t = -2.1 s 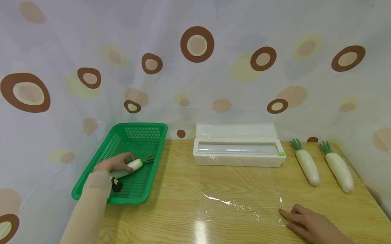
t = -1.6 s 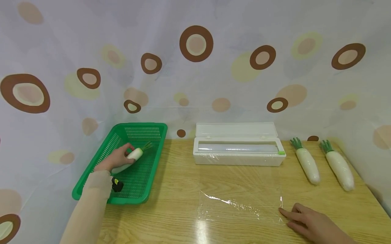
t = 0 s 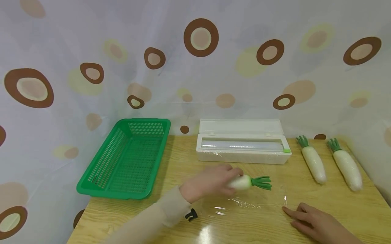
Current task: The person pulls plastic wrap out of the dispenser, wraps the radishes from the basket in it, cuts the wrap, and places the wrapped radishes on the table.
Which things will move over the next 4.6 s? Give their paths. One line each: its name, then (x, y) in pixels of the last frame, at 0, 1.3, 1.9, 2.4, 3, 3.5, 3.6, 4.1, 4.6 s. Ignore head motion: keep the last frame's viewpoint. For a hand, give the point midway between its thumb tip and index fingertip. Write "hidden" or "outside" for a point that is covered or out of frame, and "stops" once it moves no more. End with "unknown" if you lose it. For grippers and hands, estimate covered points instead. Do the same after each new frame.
white radish with green leaves: (239, 182) (252, 196) (250, 195) (248, 194) stops
sheet of clear plastic wrap: (244, 194) (244, 194) (244, 194) (244, 194) (244, 194) (247, 187) (247, 188) (247, 186) (247, 184)
left hand: (241, 181) (255, 193) (247, 192) (243, 191) (218, 209) (215, 208) (216, 208) (219, 204) (218, 192)
right hand: (286, 213) (287, 213) (287, 212) (288, 212) (289, 218) (291, 216) (291, 214) (291, 203) (293, 198)

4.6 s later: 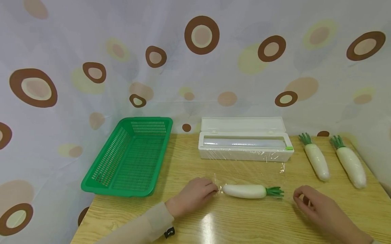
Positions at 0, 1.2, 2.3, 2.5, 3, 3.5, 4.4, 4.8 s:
white radish with green leaves: (249, 191) (249, 191) (249, 191) (249, 192) (248, 189) (247, 184) (247, 179) (246, 175)
sheet of clear plastic wrap: (249, 182) (249, 179) (248, 181) (248, 181) (248, 179) (247, 175) (248, 172) (248, 170)
left hand: (221, 189) (218, 182) (229, 186) (237, 194) (240, 190) (240, 181) (238, 174) (237, 171)
right hand: (295, 195) (289, 191) (281, 190) (273, 195) (261, 193) (261, 185) (259, 176) (259, 173)

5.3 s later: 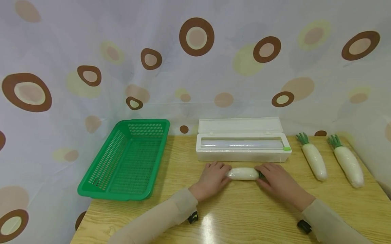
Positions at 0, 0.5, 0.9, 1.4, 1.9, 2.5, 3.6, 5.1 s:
sheet of clear plastic wrap: (244, 171) (245, 171) (251, 167) stops
small green slide cutter: (287, 148) (287, 148) (287, 148) (287, 148) (287, 148) hidden (279, 149) hidden
left hand: (234, 171) (236, 171) (244, 166) (270, 154) (287, 149) (292, 147) (280, 150) (209, 148)
right hand: (258, 172) (265, 167) (283, 154) (283, 147) stops

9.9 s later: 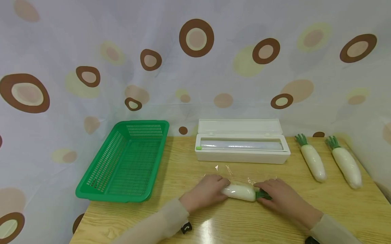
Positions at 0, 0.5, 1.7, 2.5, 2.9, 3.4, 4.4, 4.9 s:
white radish with green leaves: (240, 192) (240, 199) (239, 198) (238, 189) (237, 186) (237, 181) (238, 186) (238, 189)
left hand: (231, 187) (231, 196) (231, 196) (230, 185) (230, 182) (228, 177) (228, 182) (227, 185)
right hand: (257, 191) (259, 198) (254, 196) (252, 186) (251, 182) (251, 178) (252, 185) (250, 185)

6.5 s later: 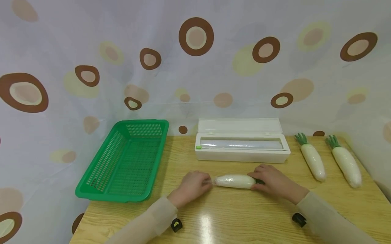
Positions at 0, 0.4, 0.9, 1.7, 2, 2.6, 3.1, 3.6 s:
left hand: (216, 181) (216, 182) (224, 179) (226, 180) (227, 182) (227, 181) (230, 182) (230, 184)

